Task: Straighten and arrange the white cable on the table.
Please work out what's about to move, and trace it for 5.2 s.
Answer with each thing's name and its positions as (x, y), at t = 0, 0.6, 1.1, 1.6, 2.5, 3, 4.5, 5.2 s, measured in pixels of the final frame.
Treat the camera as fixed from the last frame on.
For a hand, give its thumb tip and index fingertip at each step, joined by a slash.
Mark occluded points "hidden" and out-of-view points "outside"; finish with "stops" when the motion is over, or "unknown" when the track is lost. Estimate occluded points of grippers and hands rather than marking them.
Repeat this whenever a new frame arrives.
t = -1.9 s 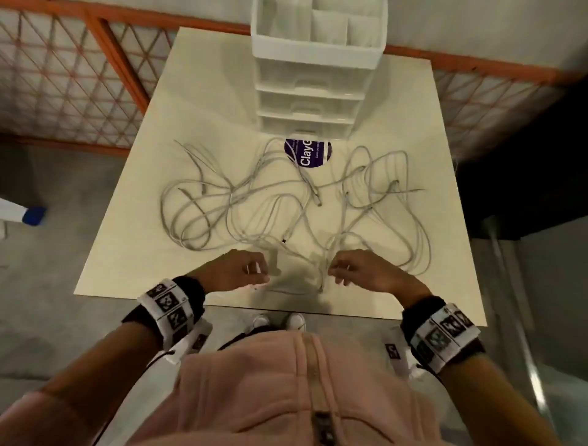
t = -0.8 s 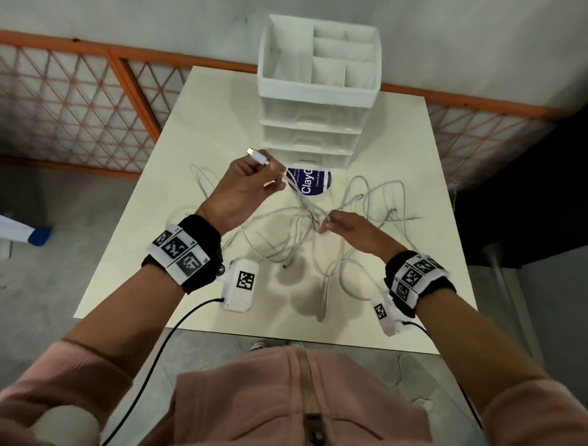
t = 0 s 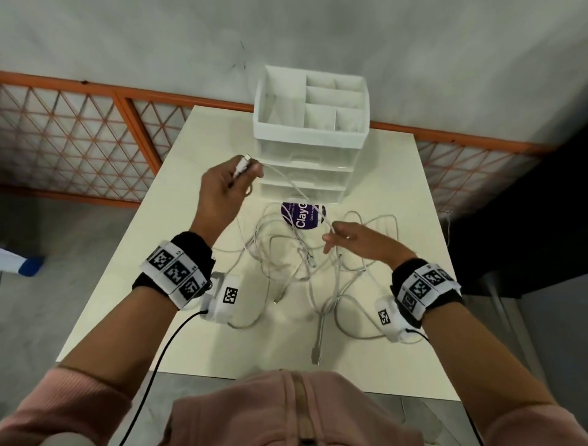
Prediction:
bunch of white cables: (308, 257) (317, 258) (310, 250) (309, 260) (291, 271) (287, 272) (313, 261) (322, 252)
left hand: (257, 165)/(261, 177) (276, 210)/(269, 195) (263, 147)/(262, 163) (238, 193)/(236, 204) (244, 316)/(243, 305) (269, 280)/(259, 289) (237, 166)/(230, 182) (208, 162)/(213, 175)
right hand: (323, 239)/(335, 249) (335, 175)/(338, 185) (310, 231)/(324, 234) (356, 106)/(356, 103) (333, 287)/(337, 289) (305, 285)/(298, 268) (316, 227)/(320, 238) (333, 227)/(337, 238)

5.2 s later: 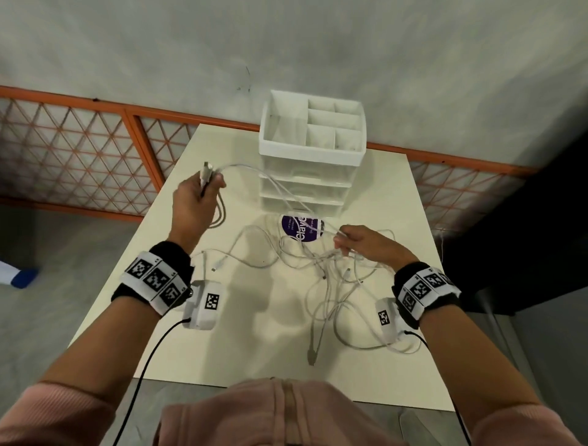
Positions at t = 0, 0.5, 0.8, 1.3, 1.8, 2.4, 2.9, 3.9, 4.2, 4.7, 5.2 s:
bunch of white cables: (322, 262) (326, 274) (333, 265) (337, 266) (330, 285) (334, 276) (335, 283) (278, 301) (261, 293) (273, 283) (291, 285)
left hand: (218, 174)/(222, 187) (306, 238)/(310, 226) (275, 182)/(274, 194) (256, 212)/(251, 228) (298, 227)/(291, 235) (273, 210)/(268, 220) (250, 271)/(243, 278) (244, 285)/(231, 291) (225, 273)/(217, 281) (240, 244)/(223, 256) (276, 205)/(275, 225)
right hand: (333, 237)/(337, 248) (308, 229)/(309, 243) (330, 232)/(337, 243) (356, 163)/(355, 165) (313, 204)/(309, 204) (363, 208)/(360, 218) (372, 228)/(371, 255) (279, 246)/(278, 253) (235, 277)/(231, 271) (267, 211)/(267, 213) (267, 187)/(276, 191)

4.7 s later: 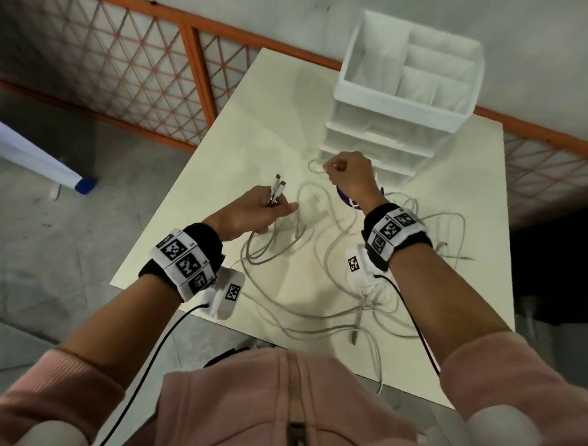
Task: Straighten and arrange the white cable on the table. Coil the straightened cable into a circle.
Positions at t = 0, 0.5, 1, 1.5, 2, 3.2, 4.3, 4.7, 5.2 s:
bunch of white cables: (322, 253) (346, 264) (352, 249) (376, 273) (385, 262) (372, 275) (323, 257) (362, 258) (362, 259)
left hand: (297, 205)/(276, 215) (348, 170)/(341, 193) (288, 109)/(293, 138) (352, 192)/(346, 199) (324, 168)/(315, 184) (305, 269)/(270, 272) (305, 188)/(306, 208) (351, 164)/(355, 185) (360, 160)/(369, 183)
right hand: (328, 170)/(327, 173) (343, 145)/(350, 152) (352, 199)/(356, 220) (366, 184)/(358, 205) (412, 205)/(413, 228) (395, 263)/(396, 290) (334, 191)/(332, 195) (358, 165)/(358, 143) (363, 170)/(366, 143)

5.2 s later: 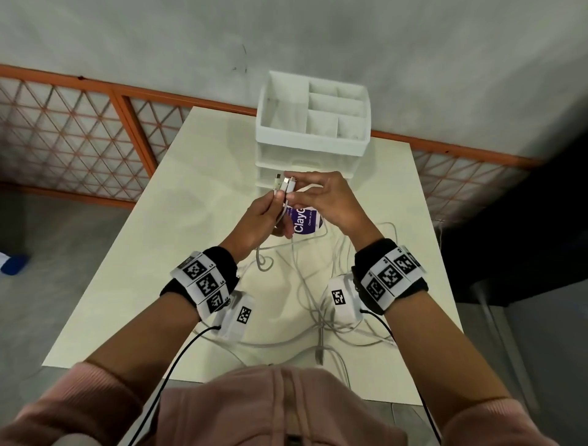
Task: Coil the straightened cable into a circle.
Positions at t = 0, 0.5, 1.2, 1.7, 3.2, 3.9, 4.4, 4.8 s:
bunch of white cables: (303, 276) (307, 274) (308, 273) (330, 268) (327, 195) (312, 227) (324, 211) (272, 199)
left hand: (282, 189)/(295, 207) (298, 199)/(296, 215) (267, 164)/(243, 178) (289, 176)/(277, 192) (249, 119)/(262, 131) (311, 192)/(311, 168) (290, 166)/(291, 172) (250, 147)/(249, 157)
right hand: (287, 197)/(286, 174) (293, 184)/(281, 165) (299, 236)/(310, 249) (309, 208)/(323, 216) (326, 215)/(355, 227) (323, 176)/(321, 205) (322, 241)/(326, 241) (343, 258)/(346, 261)

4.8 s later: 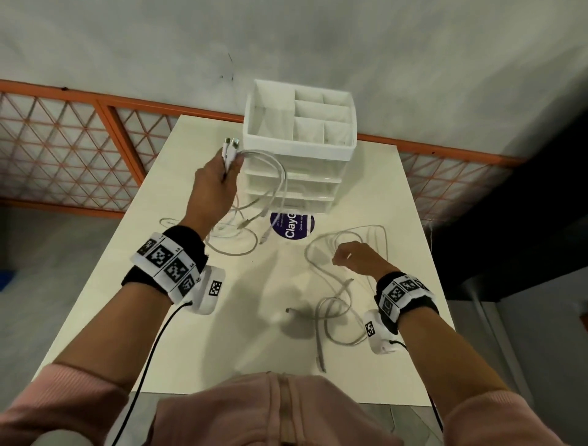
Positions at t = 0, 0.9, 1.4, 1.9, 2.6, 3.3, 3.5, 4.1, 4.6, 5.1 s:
bunch of white cables: (262, 207) (265, 266) (273, 260) (269, 254) (272, 248) (263, 243) (258, 250) (281, 257) (286, 253) (292, 250)
left hand: (237, 156)/(236, 166) (275, 217)/(276, 231) (289, 205)/(294, 218) (270, 182)/(273, 192) (224, 187)/(217, 197) (232, 180)/(229, 191) (238, 206)/(226, 210) (306, 257)/(283, 263) (305, 224)/(304, 230) (307, 220)/(306, 243)
right hand: (334, 262)/(338, 265) (305, 252)/(307, 246) (292, 223)/(300, 233) (339, 230)/(346, 248) (368, 224)/(364, 237) (362, 238)/(357, 231) (349, 256)/(343, 245) (321, 311)/(320, 306) (314, 240)/(318, 236) (317, 218)/(318, 218)

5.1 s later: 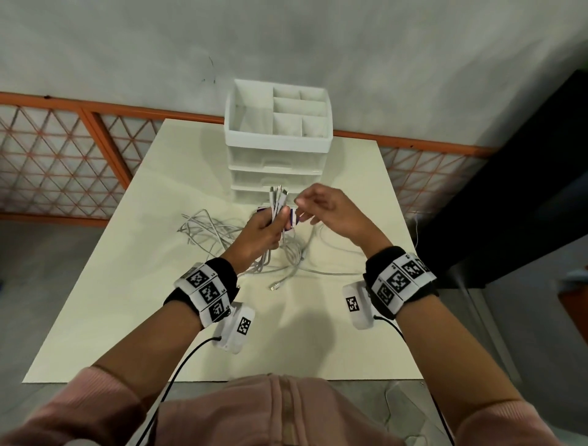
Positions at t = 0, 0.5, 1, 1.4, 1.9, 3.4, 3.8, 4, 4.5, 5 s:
bunch of white cables: (274, 235) (275, 240) (276, 238) (275, 229) (267, 216) (281, 229) (281, 176) (279, 185) (294, 204) (286, 141)
left hand: (287, 206)/(287, 227) (295, 211)/(300, 235) (295, 212)/(302, 231) (290, 196)/(296, 226) (249, 144)/(249, 174) (288, 209)/(281, 218) (240, 136)/(241, 156) (218, 162)/(221, 179) (291, 201)/(294, 170) (248, 117)/(251, 122)
right hand: (296, 203)/(297, 203) (295, 202)/(287, 189) (296, 198)/(284, 186) (292, 182)/(287, 169) (256, 230)/(263, 234) (289, 202)/(297, 207) (297, 213)/(316, 228) (317, 182)/(322, 197) (296, 168)/(304, 194) (313, 210)/(330, 221)

